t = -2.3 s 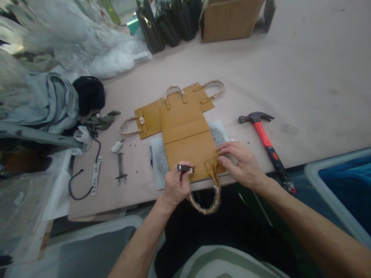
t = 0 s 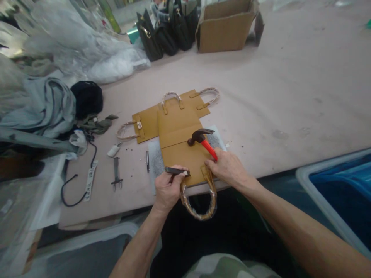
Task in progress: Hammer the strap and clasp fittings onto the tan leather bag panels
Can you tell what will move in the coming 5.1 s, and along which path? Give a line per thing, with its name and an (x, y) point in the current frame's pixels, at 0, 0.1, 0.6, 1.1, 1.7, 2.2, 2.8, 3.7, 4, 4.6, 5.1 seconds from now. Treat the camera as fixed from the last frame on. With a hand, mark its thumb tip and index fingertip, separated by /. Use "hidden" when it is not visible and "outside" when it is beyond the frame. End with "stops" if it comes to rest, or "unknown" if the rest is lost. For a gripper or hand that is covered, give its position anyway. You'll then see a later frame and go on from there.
red and black claw hammer: (214, 156) (215, 157) (214, 157) (215, 158) (245, 156) (240, 188) (215, 156) (215, 158) (216, 158) (215, 159) (241, 153)
flat dark metal punch: (176, 171) (178, 175) (177, 174) (183, 174) (190, 165) (194, 164) (169, 154) (139, 162) (131, 164) stops
thin round metal punch: (147, 161) (147, 161) (147, 161) (147, 161) (147, 161) (147, 161) (147, 161) (174, 161) (183, 161) (185, 163) (192, 168)
left hand: (182, 172)/(185, 171) (185, 175)/(188, 172) (186, 172)/(188, 169) (191, 171)/(193, 168) (193, 173)/(196, 171) (193, 172)/(196, 173) (170, 157)/(173, 157) unknown
right hand: (208, 160)/(212, 157) (209, 160)/(212, 157) (209, 160)/(211, 158) (209, 160)/(211, 157) (232, 158)/(235, 170) (250, 186)/(251, 194) (207, 160)/(213, 159) (208, 159)/(213, 159) (209, 159)/(214, 159) (209, 159)/(213, 159) (229, 157)/(228, 169)

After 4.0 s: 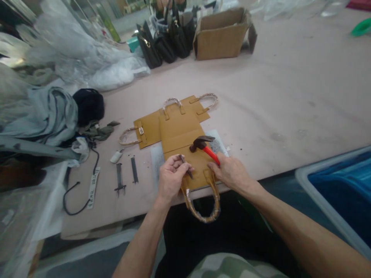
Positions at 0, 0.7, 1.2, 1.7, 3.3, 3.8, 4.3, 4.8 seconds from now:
red and black claw hammer: (217, 161) (216, 162) (243, 158) hidden (253, 145) stops
tan leather bag panel with handles: (183, 145) (183, 145) (183, 145) (183, 145) hidden hidden hidden outside
thin round metal punch: (185, 166) (187, 167) (194, 172) (193, 173) (135, 163) stops
left hand: (187, 163)/(181, 158) (192, 167)/(189, 167) (194, 175)/(199, 177) (194, 176)/(199, 177) (162, 157)/(171, 167) unknown
right hand: (210, 162)/(215, 162) (210, 163)/(214, 162) (231, 162)/(231, 172) unknown

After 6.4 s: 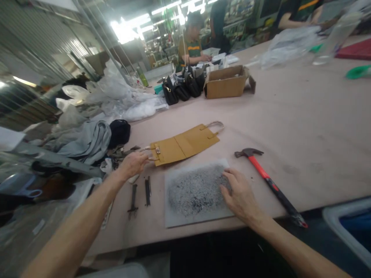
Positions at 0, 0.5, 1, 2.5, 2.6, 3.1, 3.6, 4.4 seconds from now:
tan leather bag panel with handles: (184, 145) (190, 166) (193, 169) (191, 171) stops
two-pronged metal punch: (134, 199) (134, 199) (134, 199) (148, 197) (157, 196) (165, 199) (174, 200) (170, 203)
left hand: (148, 162)/(147, 165) (217, 238)/(221, 228) (227, 250)/(230, 242) (155, 201)/(157, 197) (166, 200)/(167, 196) (174, 202)/(176, 199) (179, 204)/(182, 203) (178, 207)/(180, 205)
right hand: (222, 183)/(220, 173) (223, 197)/(221, 188) (201, 210)/(196, 199) (195, 207)/(191, 202) (195, 207)/(190, 202) (195, 207)/(191, 202) (195, 206)/(191, 202) (244, 178)/(243, 173)

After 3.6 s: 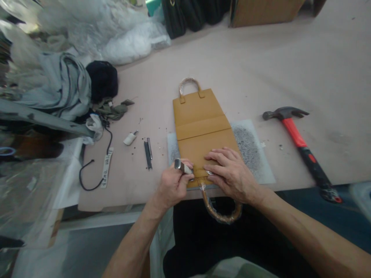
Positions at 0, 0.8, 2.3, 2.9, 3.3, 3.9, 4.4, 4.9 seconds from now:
red and black claw hammer: (303, 148) (303, 148) hidden outside (300, 157) (291, 150) stops
two-pronged metal punch: (184, 168) (178, 172) (189, 175) (190, 173) (189, 173) (197, 198) (215, 159) (219, 157)
left hand: (191, 173)/(194, 172) (189, 175)/(191, 173) (193, 177)/(198, 176) (192, 177)/(196, 174) (192, 177)/(197, 174) (193, 185)/(199, 181) (230, 165)/(228, 160) (232, 163)/(234, 160)
right hand: (209, 174)/(203, 170) (286, 147)/(282, 140) unknown

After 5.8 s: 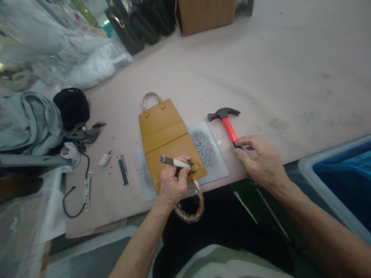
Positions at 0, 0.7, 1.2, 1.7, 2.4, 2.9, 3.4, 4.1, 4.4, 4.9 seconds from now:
red and black claw hammer: (236, 143) (235, 147) (291, 136) (268, 192) (247, 137) stops
two-pronged metal punch: (176, 162) (184, 165) (188, 160) (191, 162) (191, 162) (196, 170) (100, 178) (102, 183) stops
left hand: (187, 166)/(189, 164) (191, 170)/(193, 166) (194, 170)/(197, 167) (194, 170)/(197, 169) (195, 170)/(197, 168) (197, 173)/(200, 167) (105, 185)/(106, 190) (162, 185)/(167, 184) (157, 191)/(167, 189) (125, 175)/(129, 173)
right hand: (235, 150)/(235, 146) (232, 154)/(235, 147) (262, 149)/(270, 161) (291, 224)/(312, 229) (247, 138)/(248, 147) (198, 171)/(189, 157) (195, 173)/(189, 167) (192, 173)/(191, 175) (194, 175)/(194, 181) (185, 171)/(183, 168)

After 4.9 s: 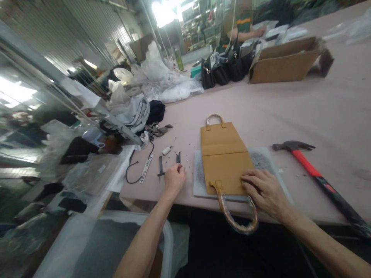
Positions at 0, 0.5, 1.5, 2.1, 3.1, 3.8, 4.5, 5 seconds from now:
red and black claw hammer: (318, 177) (318, 177) (318, 177) (318, 177) (318, 177) (318, 177) (314, 179) (309, 171)
flat dark metal punch: (178, 160) (177, 163) (196, 173) (203, 173) (217, 182) (220, 183) (222, 180) (225, 179)
left hand: (182, 168)/(184, 168) (178, 173)/(176, 171) (203, 176)/(202, 173) (214, 177)/(211, 174) (225, 181)/(228, 179) (227, 182)/(230, 180) stops
right hand: (245, 182)/(241, 180) (245, 183)/(240, 180) (244, 182)/(241, 179) (245, 182)/(242, 179) (245, 183)/(241, 180) (246, 183)/(242, 181) (304, 179)/(317, 178) (294, 171)/(300, 185)

